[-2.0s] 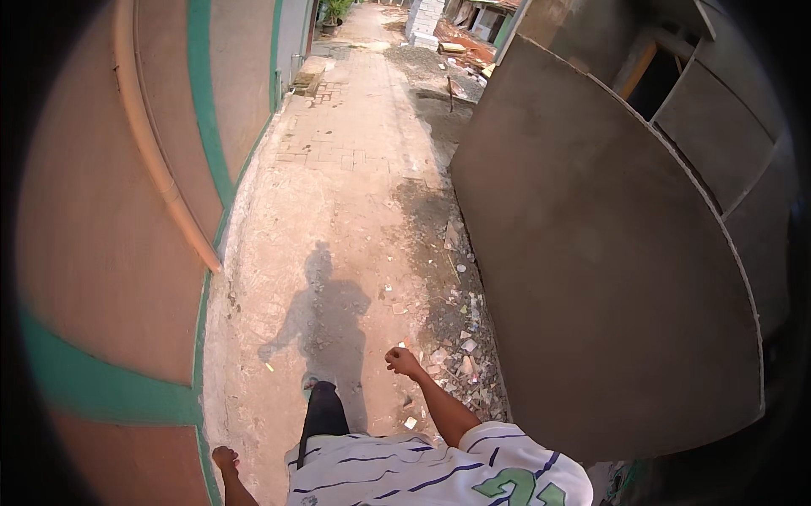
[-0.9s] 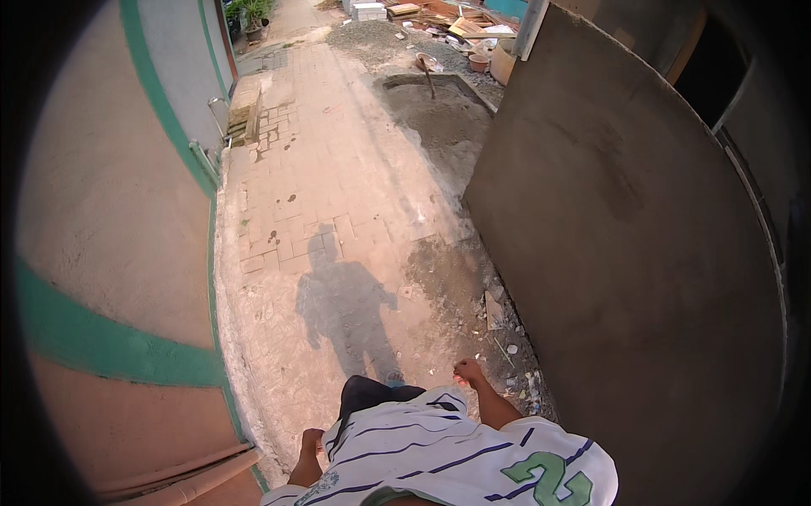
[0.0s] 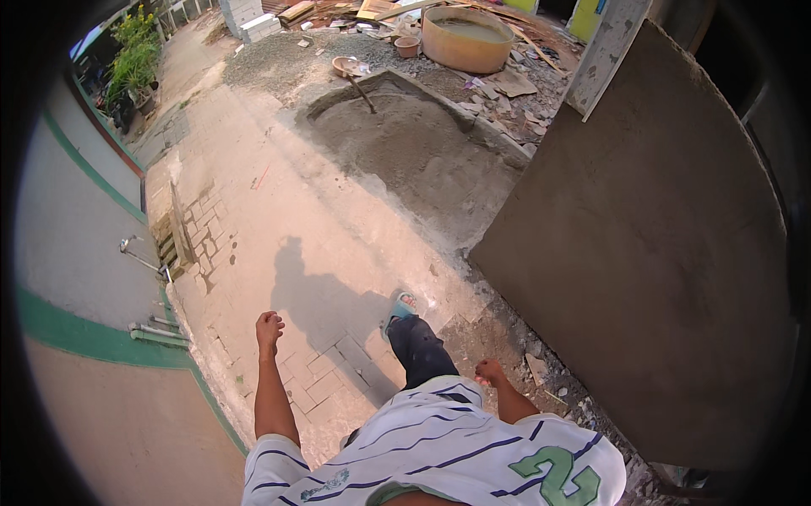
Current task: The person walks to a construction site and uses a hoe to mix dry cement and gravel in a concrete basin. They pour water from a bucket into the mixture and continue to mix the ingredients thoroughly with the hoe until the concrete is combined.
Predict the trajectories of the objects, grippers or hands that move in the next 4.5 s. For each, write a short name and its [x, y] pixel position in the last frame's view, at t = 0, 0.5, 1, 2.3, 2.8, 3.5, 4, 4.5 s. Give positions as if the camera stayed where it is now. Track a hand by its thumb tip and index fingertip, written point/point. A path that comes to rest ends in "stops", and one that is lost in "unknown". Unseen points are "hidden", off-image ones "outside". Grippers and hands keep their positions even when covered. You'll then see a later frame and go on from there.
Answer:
left hand: [279, 319]/[281, 316] [325, 345]/[329, 349] [338, 184]/[340, 189] [426, 85]/[425, 89] [422, 40]/[423, 42] [429, 52]/[430, 54] [411, 42]/[412, 45] [397, 49]/[398, 51]
right hand: [478, 367]/[477, 368] [463, 213]/[462, 217] [471, 197]/[470, 199] [482, 52]/[482, 54] [479, 45]/[479, 48] [419, 22]/[420, 23] [382, 49]/[383, 51] [370, 78]/[370, 81]

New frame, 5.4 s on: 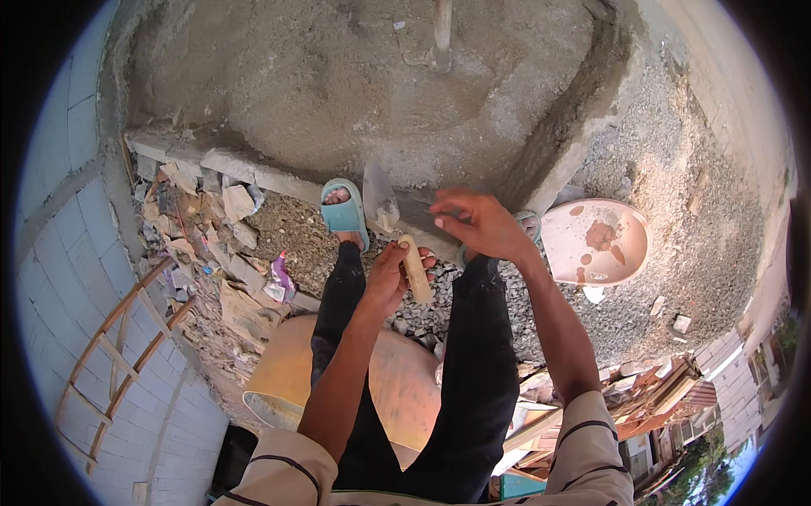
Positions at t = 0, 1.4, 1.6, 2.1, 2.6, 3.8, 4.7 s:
hoe with long wooden handle: [442, 28] [598, 192] [590, 222] [629, 215] [601, 240] [585, 198] [566, 142]
metal trowel with wooden handle: [394, 231] [448, 220] [435, 198] [445, 180] [445, 199] [455, 196] [428, 200]
left hand: [412, 246]/[419, 248] [443, 277]/[429, 256] [447, 254]/[432, 241] [452, 244]/[436, 228] [447, 238]/[432, 229] [458, 241]/[441, 240] [425, 241]/[410, 230]
right hand: [451, 232]/[448, 210] [524, 147]/[526, 164] [543, 172]/[544, 190] [566, 172]/[578, 187] [523, 212]/[534, 215] [502, 198]/[514, 205] [513, 146]/[522, 153]

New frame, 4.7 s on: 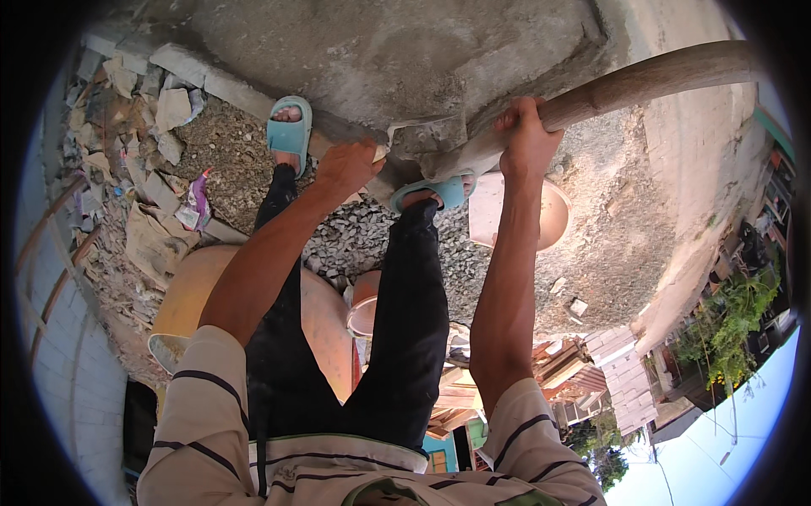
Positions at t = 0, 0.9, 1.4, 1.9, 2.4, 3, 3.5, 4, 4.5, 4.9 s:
hoe with long wooden handle: [558, 113] [549, 112] [522, 120] [523, 157] [543, 172] [503, 166] [463, 142] [477, 132] [485, 136] [488, 131]
metal trowel with wooden handle: [394, 130] [400, 146] [372, 79] [420, 123] [442, 109] [433, 100] [397, 87] [423, 71] [454, 100] [458, 120]
left hand: [381, 169]/[366, 157] [380, 161]/[374, 150] [370, 122]/[353, 113] [399, 161]/[386, 149] [413, 142]/[398, 129] [418, 140]/[401, 130] [423, 124]/[412, 129] [449, 118]/[431, 117] [468, 143]/[456, 137] [472, 154]/[469, 153]
right hand: [513, 101]/[519, 108] [497, 109]/[504, 116] [542, 88]/[542, 94] [554, 152]/[547, 157] [558, 144]/[543, 146] [535, 162]/[507, 154] [497, 176]/[468, 156] [495, 180]/[473, 155] [508, 193]/[486, 168] [498, 194]/[484, 167]

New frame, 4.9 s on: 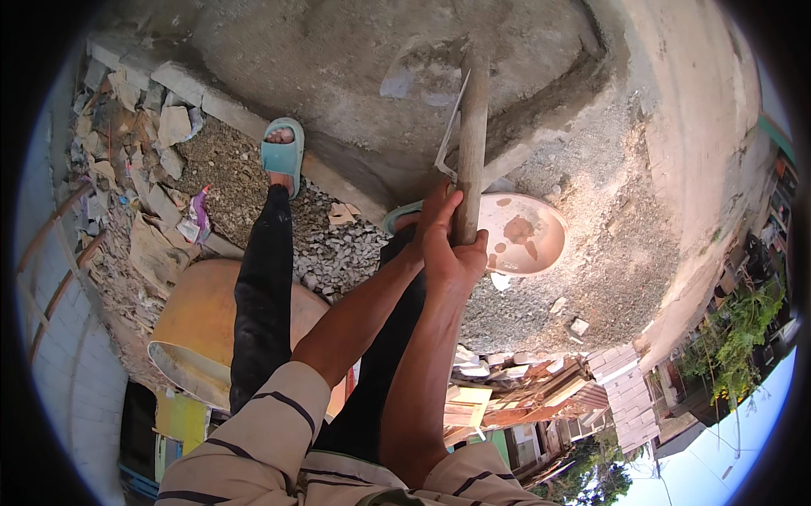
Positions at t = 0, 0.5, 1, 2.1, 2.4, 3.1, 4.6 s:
hoe with long wooden handle: [471, 158] [524, 216] [525, 227] [508, 123] [471, 95] [428, 74] [435, 30]
metal trowel with wooden handle: [445, 145] [370, 107] [388, 148] [341, 118] [309, 108] [203, 177] [458, 244]
left hand: [458, 181]/[456, 179] [374, 162]/[361, 149] [376, 187]/[370, 173] [347, 173]/[336, 166] [298, 167]/[292, 159] [192, 208]/[195, 208] outside
right hand: [481, 223]/[466, 195] [517, 192]/[522, 181] [472, 206]/[479, 193] [541, 70]/[534, 84] [471, 39]/[474, 58] [430, 60]/[443, 63] [469, 259]/[463, 258]

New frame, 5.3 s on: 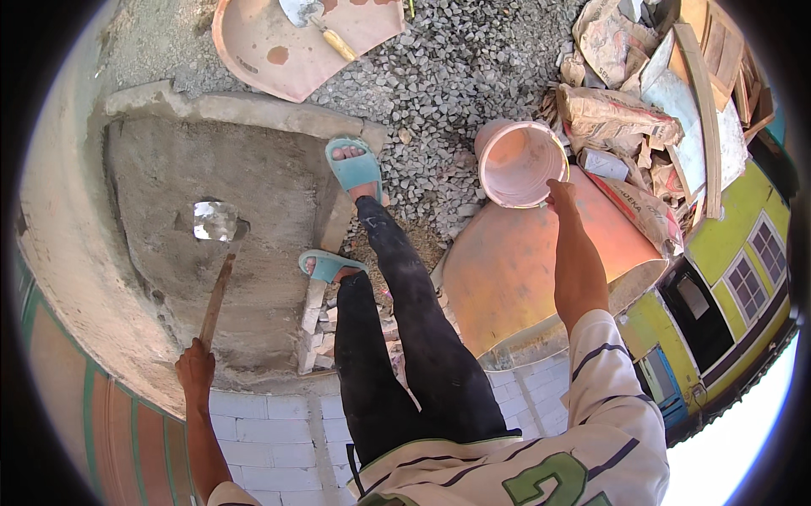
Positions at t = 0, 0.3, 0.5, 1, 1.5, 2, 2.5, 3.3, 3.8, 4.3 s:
hoe with long wooden handle: [219, 288] [219, 290] [219, 298] [234, 318] [254, 325] [275, 326] [264, 342] [235, 368] [174, 360] [182, 334]
orange plastic bucket: [521, 163] [519, 163] [519, 147] [530, 277] [565, 355] [517, 298] [529, 331] [394, 401] [239, 437] [177, 438]
left hand: [207, 358]/[198, 352] [208, 357]/[197, 350] [209, 355]/[197, 342] [223, 349]/[215, 342] [247, 354]/[239, 349] [266, 360]/[258, 355] [254, 363]/[240, 359] [233, 365]/[228, 365] [176, 361]/[174, 348] [163, 338]/[159, 322]
right hand: [544, 179]/[555, 184] [512, 191]/[506, 198] [508, 181]/[504, 179] [504, 323]/[500, 307] [543, 371]/[549, 365] [508, 315]/[514, 315] [516, 357]/[516, 350] [425, 422]/[431, 402] [287, 446]/[278, 439] [214, 451]/[190, 453]

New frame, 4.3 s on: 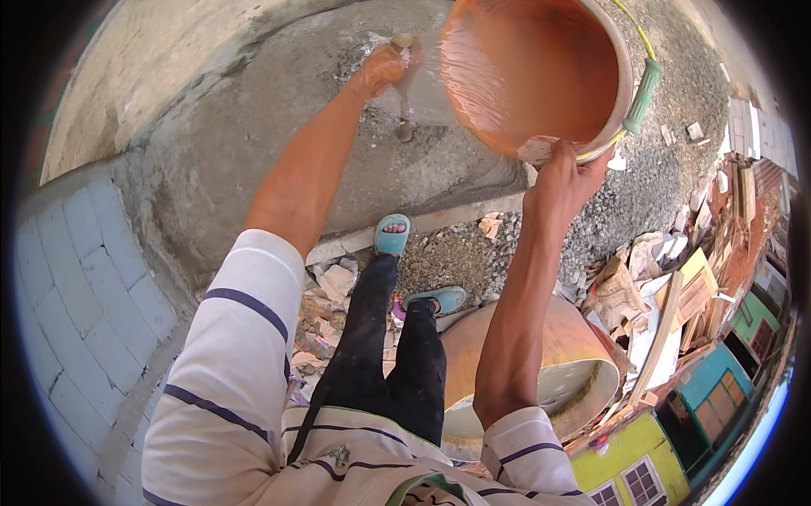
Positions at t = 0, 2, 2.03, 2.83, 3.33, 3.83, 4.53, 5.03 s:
hoe with long wooden handle: [404, 86] [397, 182] [400, 183] [451, 180] [423, 174] [399, 169] [386, 161] [405, 150]
orange plastic bucket: [537, 73] [576, 416] [565, 422] [504, 378] [520, 427] [518, 323] [487, 160] [525, 115]
left hand: [416, 60]/[411, 56] [343, 236]/[334, 225] [346, 238]/[338, 225] [406, 220]/[400, 219] [383, 211]/[378, 211] [354, 224]/[351, 224] [357, 221]/[356, 220] [373, 211]/[373, 214]
right hand: [559, 138]/[599, 113] [548, 427]/[547, 420] [538, 430]/[537, 423] [496, 400]/[497, 397] [495, 455]/[496, 447] [508, 373]/[516, 362] [488, 192]/[517, 181] [546, 143]/[570, 120]

